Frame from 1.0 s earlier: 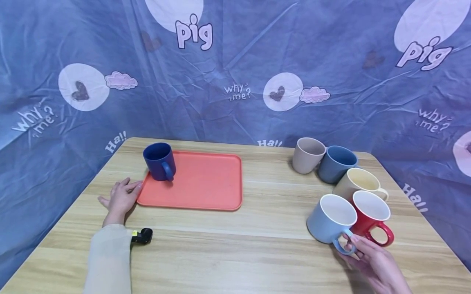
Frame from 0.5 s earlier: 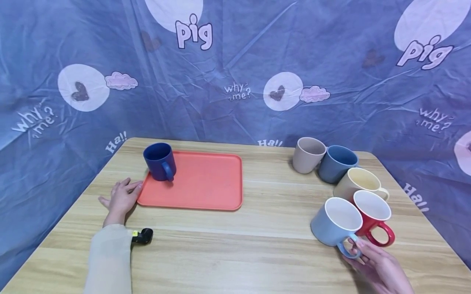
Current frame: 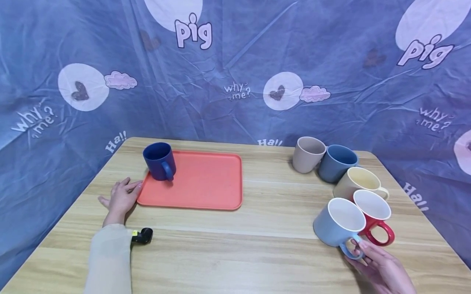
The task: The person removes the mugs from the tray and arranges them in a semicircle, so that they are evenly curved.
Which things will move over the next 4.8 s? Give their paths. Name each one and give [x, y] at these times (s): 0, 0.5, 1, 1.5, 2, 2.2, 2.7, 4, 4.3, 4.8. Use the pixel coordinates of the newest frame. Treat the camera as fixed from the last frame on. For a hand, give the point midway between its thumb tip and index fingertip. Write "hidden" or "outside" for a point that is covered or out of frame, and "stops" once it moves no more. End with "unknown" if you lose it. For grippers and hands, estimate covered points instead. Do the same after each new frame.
right hand: [366, 243] [366, 245] [368, 246] [374, 249] [386, 236] [381, 220] [329, 185] [217, 153] [205, 160] [184, 171]

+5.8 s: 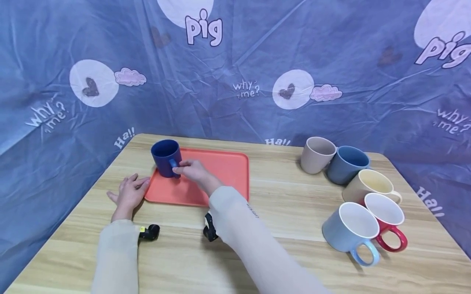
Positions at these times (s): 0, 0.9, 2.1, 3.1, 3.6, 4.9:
navy blue mug: [166, 158] [168, 160] [183, 173] [205, 171] [219, 168] [273, 193]
right hand: [177, 167] [178, 167] [196, 178] [220, 179] [236, 179] [292, 213]

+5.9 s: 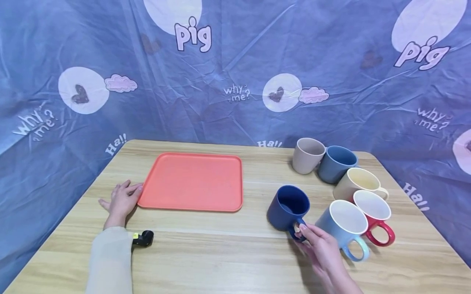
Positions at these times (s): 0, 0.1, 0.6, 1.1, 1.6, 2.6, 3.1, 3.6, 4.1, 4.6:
navy blue mug: [288, 208] [289, 208] [293, 209] [297, 211] [303, 212] [307, 212] [307, 212] [307, 212] [306, 213] [307, 216]
right hand: [305, 227] [305, 228] [309, 229] [315, 233] [318, 232] [321, 231] [321, 231] [321, 231] [323, 233] [326, 235]

